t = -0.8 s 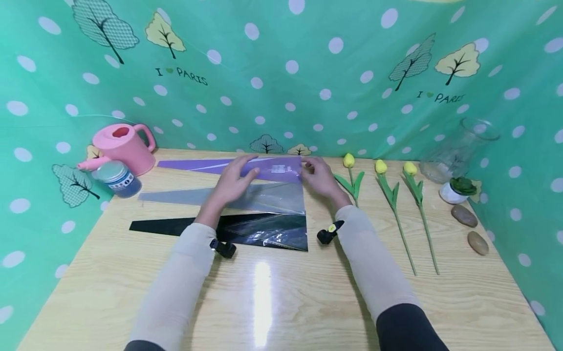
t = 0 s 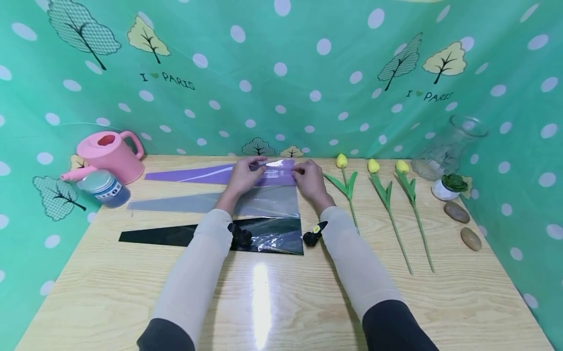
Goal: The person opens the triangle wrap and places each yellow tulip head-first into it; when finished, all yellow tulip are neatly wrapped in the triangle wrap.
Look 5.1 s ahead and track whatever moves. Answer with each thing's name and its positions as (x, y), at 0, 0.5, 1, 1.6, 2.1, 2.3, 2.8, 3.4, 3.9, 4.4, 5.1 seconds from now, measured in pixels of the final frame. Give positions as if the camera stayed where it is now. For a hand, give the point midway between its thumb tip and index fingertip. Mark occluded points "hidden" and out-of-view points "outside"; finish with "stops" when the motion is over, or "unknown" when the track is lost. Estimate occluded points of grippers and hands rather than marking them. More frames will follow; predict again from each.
yellow tulip: (350, 201) (350, 201) (350, 201) (350, 201) (351, 203) (349, 203) (382, 181) (375, 161) (342, 166) (323, 170) (319, 176)
right hand: (288, 170) (288, 165) (294, 158) (353, 196) (354, 208) (356, 210) (373, 191) (363, 161) (330, 166) (310, 170) (314, 166)

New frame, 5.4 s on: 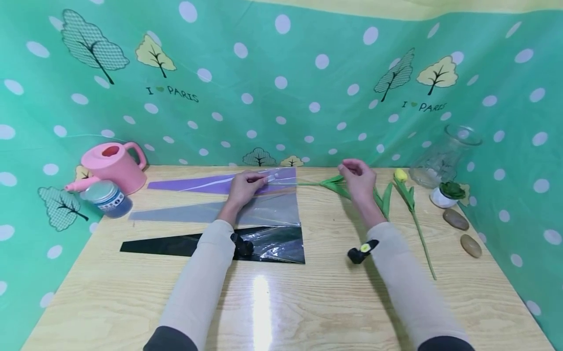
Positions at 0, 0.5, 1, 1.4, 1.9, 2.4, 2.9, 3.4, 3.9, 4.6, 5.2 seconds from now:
yellow tulip: (318, 184) (317, 184) (318, 184) (315, 183) (305, 181) (285, 182) (282, 182) (283, 182) (271, 181) (266, 182) (273, 177)
right hand: (338, 163) (347, 176) (342, 181) (339, 181) (328, 179) (309, 180) (318, 175) (330, 179) (312, 176) (297, 178) (300, 178)

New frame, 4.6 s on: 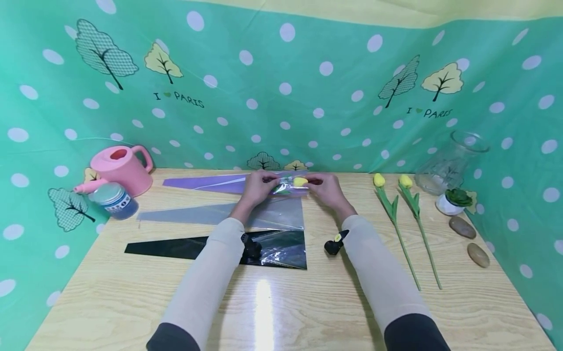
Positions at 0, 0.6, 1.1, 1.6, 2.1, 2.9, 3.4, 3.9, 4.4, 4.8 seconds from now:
yellow tulip: (268, 186) (272, 184) (252, 181) stops
yellow tulip: (395, 223) (395, 223) (395, 223) (395, 223) (395, 223) (395, 223) (395, 223) (395, 223) (409, 236) (404, 226)
left hand: (276, 179) (272, 177) (272, 176) (272, 177) (271, 190) (271, 208) stops
right hand: (301, 182) (303, 182) (300, 207) (295, 212) (296, 211) (296, 205) (310, 201) (393, 215) (399, 231) (391, 223)

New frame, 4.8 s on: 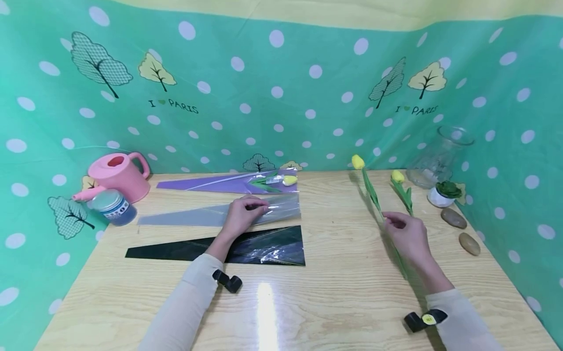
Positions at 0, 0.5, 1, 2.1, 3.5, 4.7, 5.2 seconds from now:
yellow tulip: (382, 215) (389, 191) (403, 193) (325, 200) (320, 205) (291, 205) (278, 209)
right hand: (384, 218) (383, 198) (389, 195) (318, 201) (361, 198) (325, 204) (312, 207)

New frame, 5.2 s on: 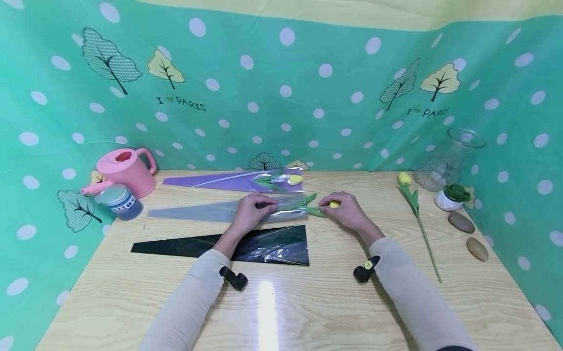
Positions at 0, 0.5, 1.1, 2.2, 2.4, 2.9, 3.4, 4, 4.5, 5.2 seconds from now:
yellow tulip: (283, 209) (283, 209) (276, 209) (262, 208) (260, 208) (239, 208) stops
right hand: (317, 207) (336, 206) (331, 205) (301, 205) (298, 205) (311, 211) (304, 238) (300, 244) (301, 243) (304, 240)

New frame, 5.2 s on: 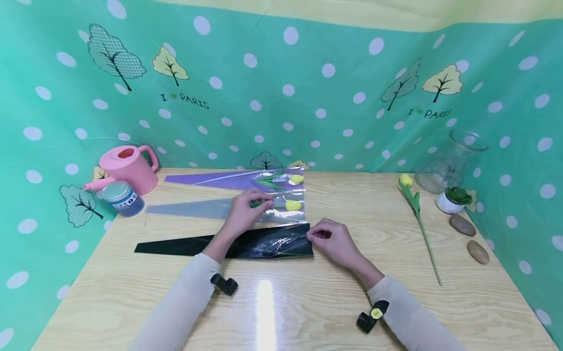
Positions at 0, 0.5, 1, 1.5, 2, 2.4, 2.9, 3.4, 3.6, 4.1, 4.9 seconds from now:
yellow tulip: (420, 223) (420, 223) (420, 223) (420, 223) (420, 223) (420, 223) (420, 223) (420, 224) (414, 224) (402, 204) (370, 219)
left hand: (270, 203) (273, 238) (274, 240) (274, 240) (271, 239) (271, 237) (271, 234) stops
right hand: (305, 239) (302, 236) (300, 232) (303, 233) (302, 233) (348, 218) (428, 224) (424, 228) (418, 225) (397, 211) (359, 220)

